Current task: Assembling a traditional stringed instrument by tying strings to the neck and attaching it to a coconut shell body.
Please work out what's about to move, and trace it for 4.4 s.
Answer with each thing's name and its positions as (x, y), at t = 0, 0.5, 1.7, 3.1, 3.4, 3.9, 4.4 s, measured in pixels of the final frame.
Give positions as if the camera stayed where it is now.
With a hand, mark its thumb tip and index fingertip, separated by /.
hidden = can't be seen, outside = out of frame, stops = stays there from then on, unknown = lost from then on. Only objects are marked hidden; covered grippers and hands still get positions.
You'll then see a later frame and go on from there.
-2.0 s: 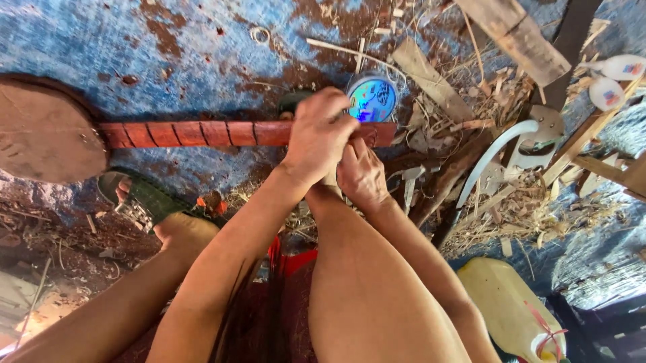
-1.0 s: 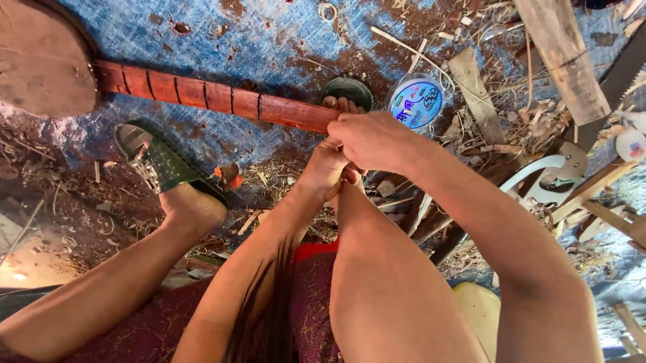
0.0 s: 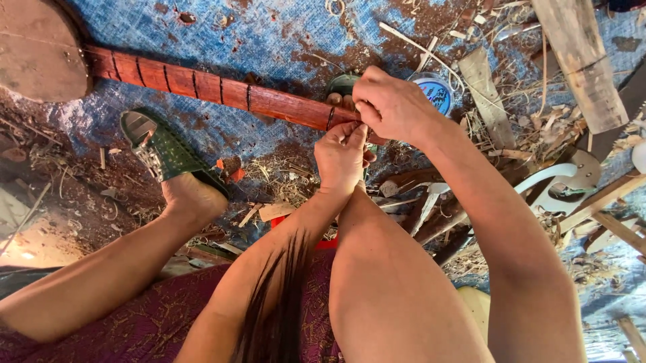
right hand: (361, 101)/(364, 109) (355, 118)/(348, 125) (367, 118)/(359, 121) (373, 108)/(368, 100) (370, 116)/(358, 110) (372, 114)/(373, 126) (353, 118)/(356, 124)

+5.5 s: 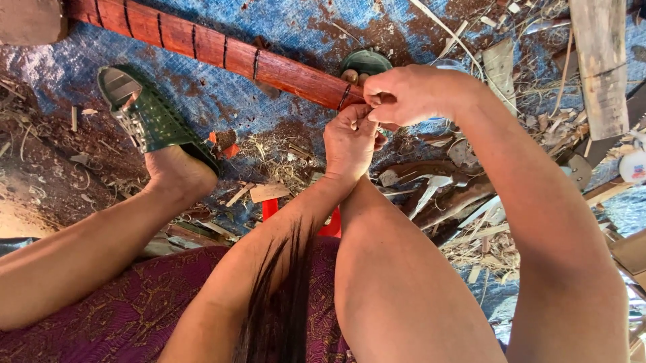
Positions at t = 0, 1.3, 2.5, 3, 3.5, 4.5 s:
stringed instrument with red wooden neck and round brown body: (194, 40) (194, 37) (199, 37) (202, 39) (209, 39) (204, 40)
left hand: (377, 110)/(381, 117) (384, 96)/(380, 97) (386, 106)/(393, 87) (392, 108)/(391, 89) (377, 107)/(381, 99) (389, 100)/(396, 84)
right hand: (375, 114)/(383, 113) (427, 101)/(408, 99) (414, 108)/(407, 121) (415, 99)/(409, 113) (425, 115)/(412, 116) (393, 70)/(385, 74)

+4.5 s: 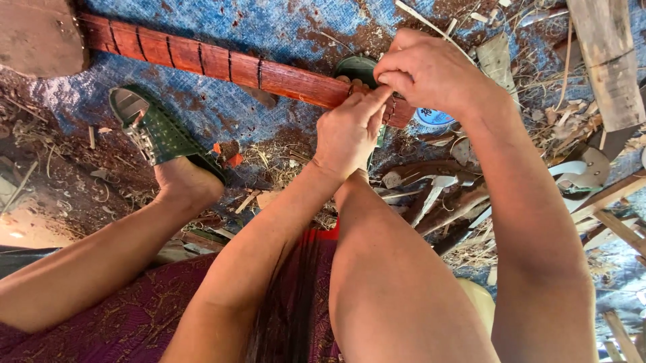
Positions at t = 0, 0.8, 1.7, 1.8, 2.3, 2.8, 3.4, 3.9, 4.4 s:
thin dark string: (392, 104) (384, 114) hidden hidden hidden hidden hidden (374, 100) (390, 103)
left hand: (382, 104)/(388, 87) (369, 110)/(368, 104) (374, 100)/(377, 112) (372, 100)/(374, 113) (372, 101)/(369, 112) (374, 102)/(368, 114) (370, 105)/(372, 108) (373, 99)/(376, 108) (372, 92)/(376, 101)
right hand: (384, 74)/(378, 79) (371, 96)/(367, 94) (372, 93)/(372, 87) (375, 93)/(377, 86) (391, 95)/(383, 95) (387, 94)/(382, 97) (384, 107)/(379, 107) (395, 112)/(385, 103) (400, 88)/(390, 94)

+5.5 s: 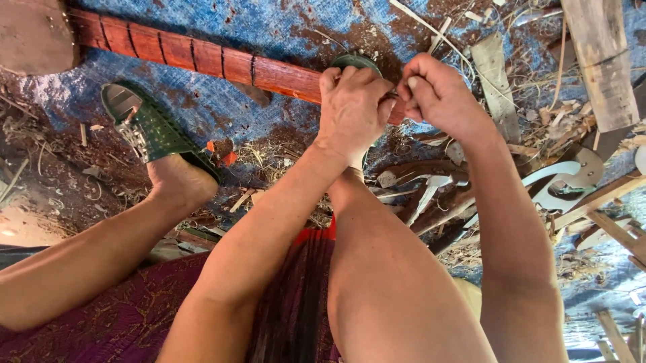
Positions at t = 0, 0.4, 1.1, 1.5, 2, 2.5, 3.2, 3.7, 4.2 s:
stringed instrument with red wooden neck and round brown body: (192, 54) (194, 52) (192, 52) (193, 53) (193, 50) (163, 45) (159, 38) (154, 58) (162, 67)
left hand: (392, 101)/(388, 96) (393, 102)/(390, 92) (387, 102)/(389, 82) (394, 112)/(384, 97) (389, 104)/(384, 92) (294, 110)/(296, 62) (268, 110)/(270, 67) (267, 123)/(265, 69) unknown
right hand: (411, 82)/(406, 88) (420, 80)/(415, 90) (400, 94)/(411, 91) (412, 87)/(403, 95) (415, 79)/(419, 95) (459, 144)/(451, 128) (369, 178)/(366, 170) (426, 236)/(423, 233) (426, 250)/(426, 228)

